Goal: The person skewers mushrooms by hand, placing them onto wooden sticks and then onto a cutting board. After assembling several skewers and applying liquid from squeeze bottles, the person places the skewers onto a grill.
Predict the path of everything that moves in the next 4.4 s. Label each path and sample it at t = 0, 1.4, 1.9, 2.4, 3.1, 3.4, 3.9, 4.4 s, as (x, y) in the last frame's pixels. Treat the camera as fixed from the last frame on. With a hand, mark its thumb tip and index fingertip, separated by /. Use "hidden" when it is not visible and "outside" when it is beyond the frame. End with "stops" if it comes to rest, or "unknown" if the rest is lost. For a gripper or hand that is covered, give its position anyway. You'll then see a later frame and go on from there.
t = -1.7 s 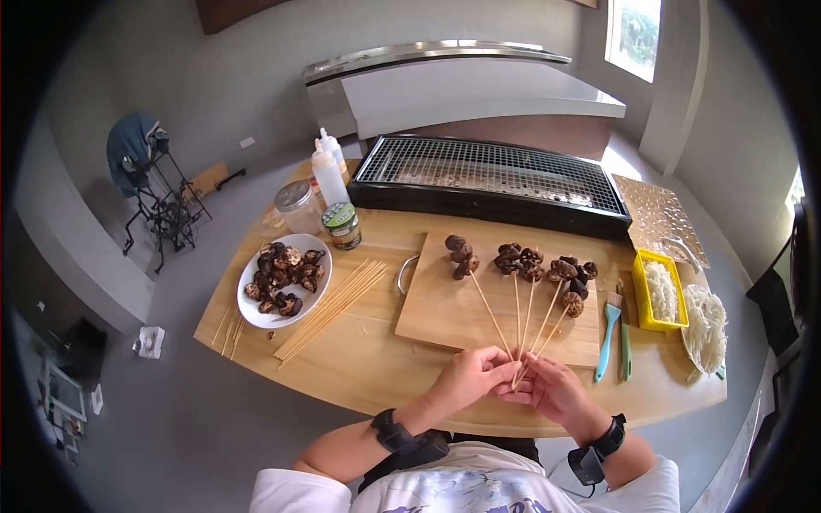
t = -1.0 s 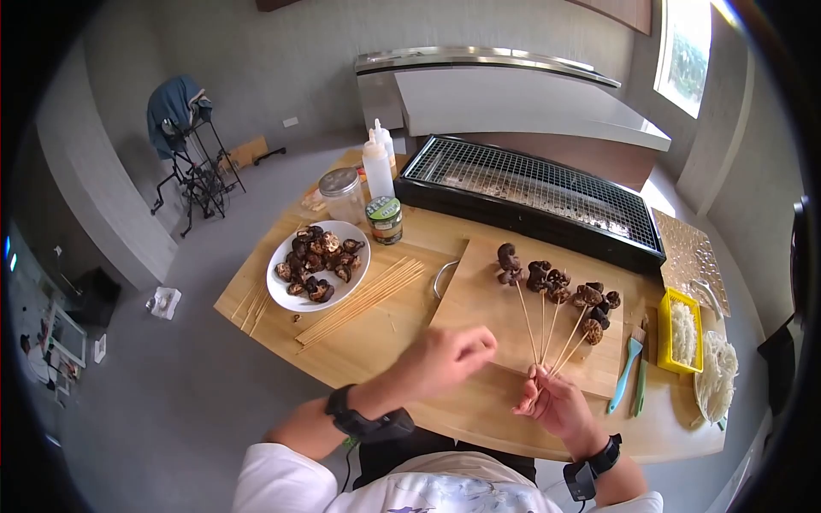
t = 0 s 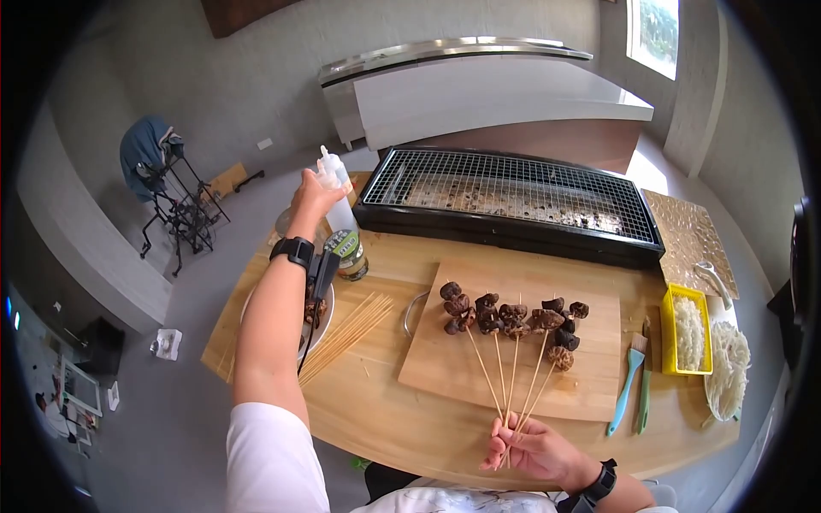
bunch of mushroom skewers: (513, 333) (510, 341) (525, 342) (533, 337) (528, 342) stops
nearly empty sauce squeeze bottle: (336, 205) (387, 348) (401, 334) (480, 347) (420, 276) (367, 221) (386, 223) (389, 224)
left hand: (345, 192)/(314, 176) (406, 385)/(381, 339) (380, 362)/(380, 309) (435, 368)/(478, 325) (425, 314)/(401, 254) (387, 236)/(365, 192) (403, 232)/(383, 204) (388, 219)/(349, 188)

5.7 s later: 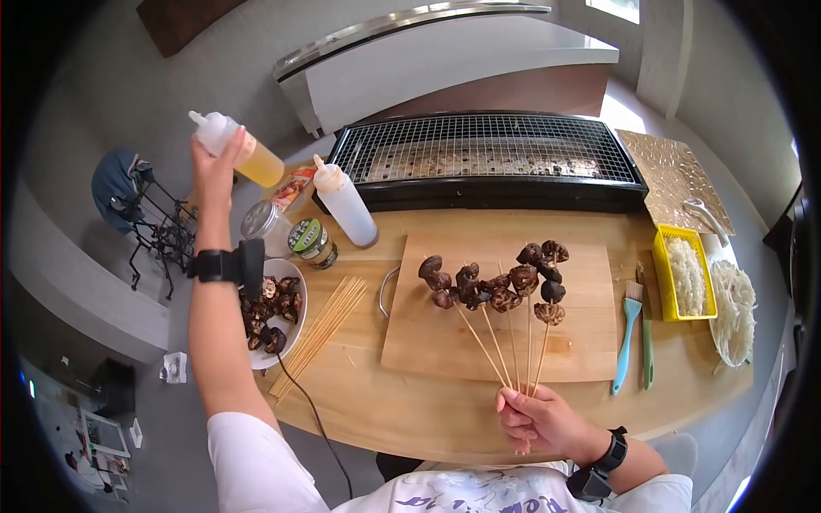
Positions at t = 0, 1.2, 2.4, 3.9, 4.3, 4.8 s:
bunch of mushroom skewers: (503, 303) (491, 311) (498, 256) (498, 145) (480, 141) (466, 142)
squeeze bottle of yellow oil: (240, 150) (408, 370) (296, 336) (326, 313) stops
shiitake mushroom with cracked cap: (549, 313) (486, 348) (405, 353) stops
left hand: (241, 130)/(223, 124) (412, 381)/(408, 344) (338, 348)/(288, 297) (314, 342)/(252, 294) (345, 420)/(315, 395) (364, 409)/(362, 401)
right hand: (511, 390)/(501, 411) (569, 366)/(569, 350) (547, 345)/(548, 343) (488, 198)/(475, 199) (468, 180)/(455, 182) (474, 180)/(454, 186)

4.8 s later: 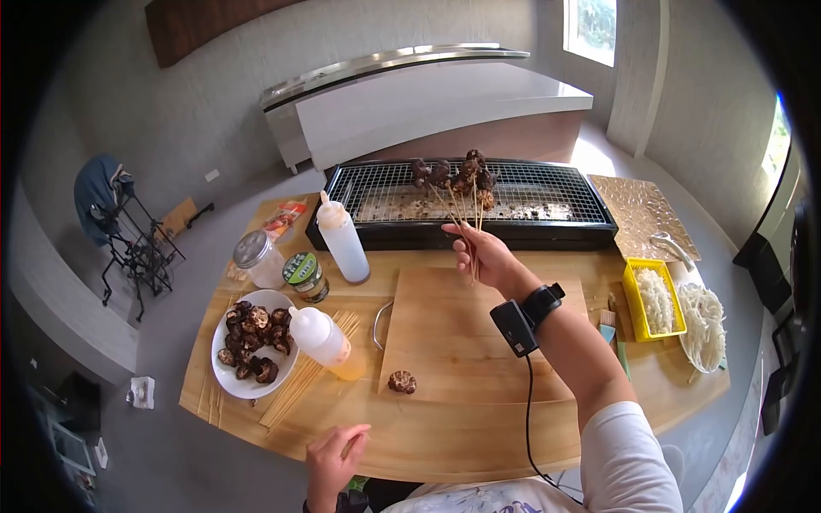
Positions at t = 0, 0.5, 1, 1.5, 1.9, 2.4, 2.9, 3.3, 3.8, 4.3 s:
right hand: (464, 223)/(444, 228) (481, 216)/(461, 224) (493, 219)/(481, 223) (504, 222)/(490, 229) (521, 212)/(515, 240) (526, 209)/(525, 234) (524, 216)/(540, 227) (482, 280)/(503, 289) (475, 291)/(481, 303) (463, 286)/(451, 295)

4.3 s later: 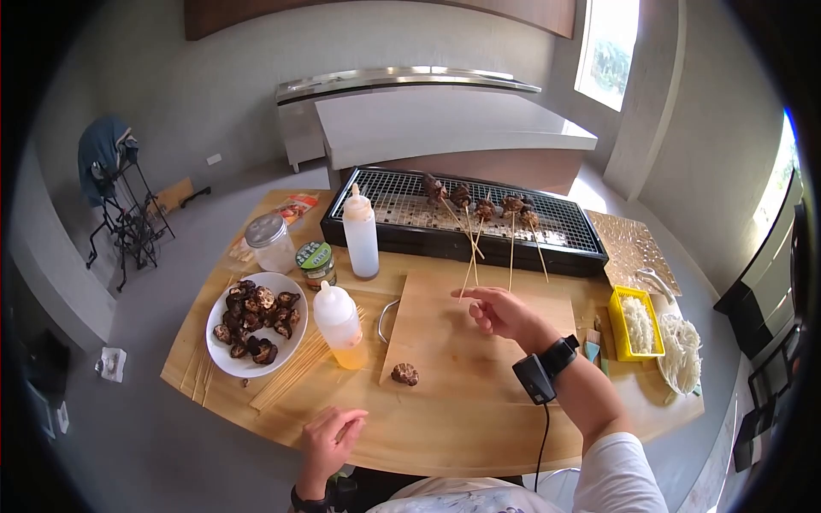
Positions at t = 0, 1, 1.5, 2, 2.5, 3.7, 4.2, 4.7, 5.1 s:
squeeze bottle of yellow oil: (339, 326) (339, 326) (339, 326) (339, 326) (339, 326) (341, 321) (296, 191) (305, 210) (300, 215)
left hand: (361, 420)/(360, 413) (362, 426)/(363, 418) (359, 424)/(362, 415) (359, 423)/(363, 416) (362, 424)/(363, 417) (361, 327)/(336, 290) (312, 190)/(286, 164) (320, 214)/(295, 190) (313, 215)/(286, 184)
right hand: (470, 291)/(457, 299) (489, 282)/(483, 291) (497, 293)/(497, 294) (466, 259)/(477, 258) (460, 261)/(461, 270) (467, 413)/(461, 417) (451, 425)/(441, 425) (444, 433)/(437, 432) (443, 435)/(434, 433)

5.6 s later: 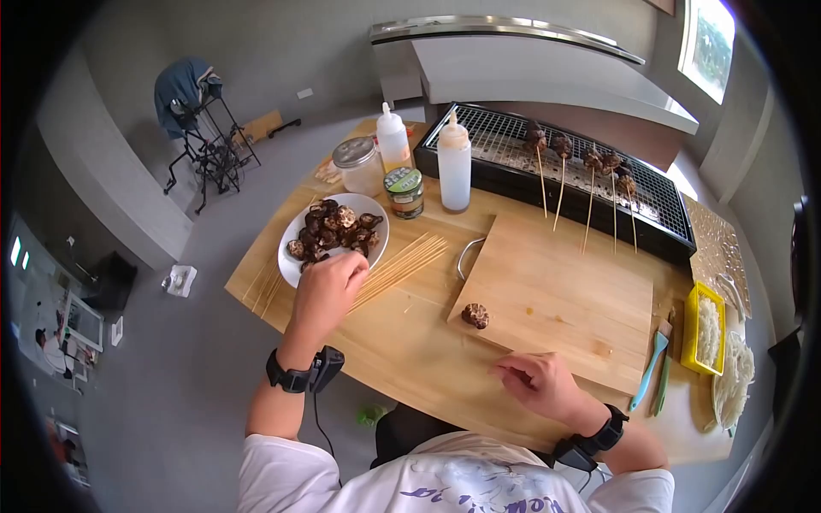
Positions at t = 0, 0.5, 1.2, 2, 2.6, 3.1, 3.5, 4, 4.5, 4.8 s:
shiitake mushroom with cracked cap: (476, 315) (476, 315) (476, 315) (475, 314) (466, 246) (457, 240) stops
single bamboo skewer: hidden hidden (508, 331) (548, 330) (532, 315) (522, 314) (519, 321) (515, 324) (514, 323) (508, 321)
left hand: (367, 276)/(361, 267) (352, 313)/(350, 312) (447, 391)/(447, 383) (473, 327)/(482, 297) (473, 265)/(468, 231) (463, 252)/(460, 225) (463, 260)/(466, 235) stops
right hand: (503, 376)/(499, 373) (472, 395)/(467, 394) (478, 377)/(463, 362) (560, 337)/(529, 346) (546, 335)/(522, 327) (533, 329)/(511, 322) (527, 334)/(506, 329) (527, 339)/(509, 331) (524, 343)/(509, 333) (517, 341)/(503, 328)

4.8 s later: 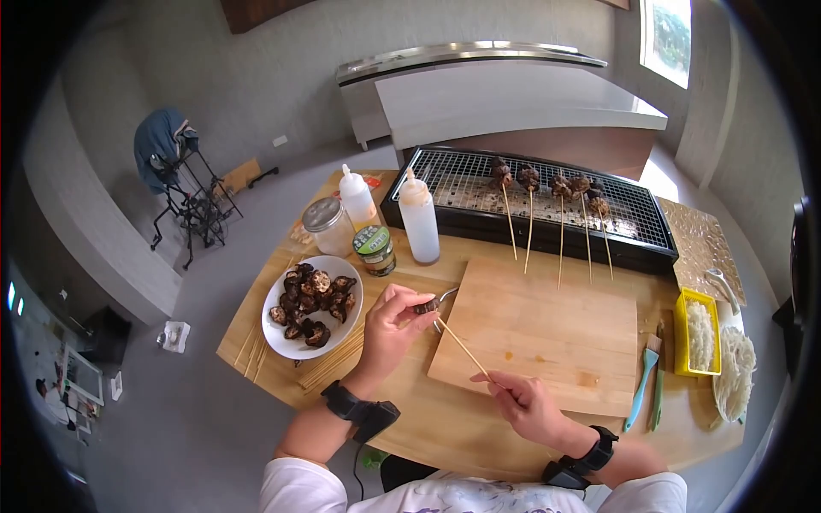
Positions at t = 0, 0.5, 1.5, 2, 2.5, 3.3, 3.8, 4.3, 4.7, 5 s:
shiitake mushroom with cracked cap: (426, 305) (427, 307) (427, 313) (422, 322) (420, 314) (403, 291) (417, 295) (418, 298) (422, 298) (425, 297)
left hand: (434, 317)/(432, 298) (417, 300)/(424, 296) (430, 323)/(433, 302) (432, 338)/(439, 311) (424, 317)/(438, 302) (383, 282)/(409, 288) (397, 287)/(424, 285) (401, 290)/(430, 285) (411, 301)/(429, 287) (416, 302)/(431, 285)
right hand: (495, 390)/(480, 379) (494, 390)/(477, 384) (507, 389)/(490, 388) (503, 393)/(490, 393) (501, 386)/(484, 390) (491, 386)/(472, 388) (490, 376)/(472, 378) (489, 377)/(472, 379) (493, 379)/(476, 376) (496, 382)/(479, 378)

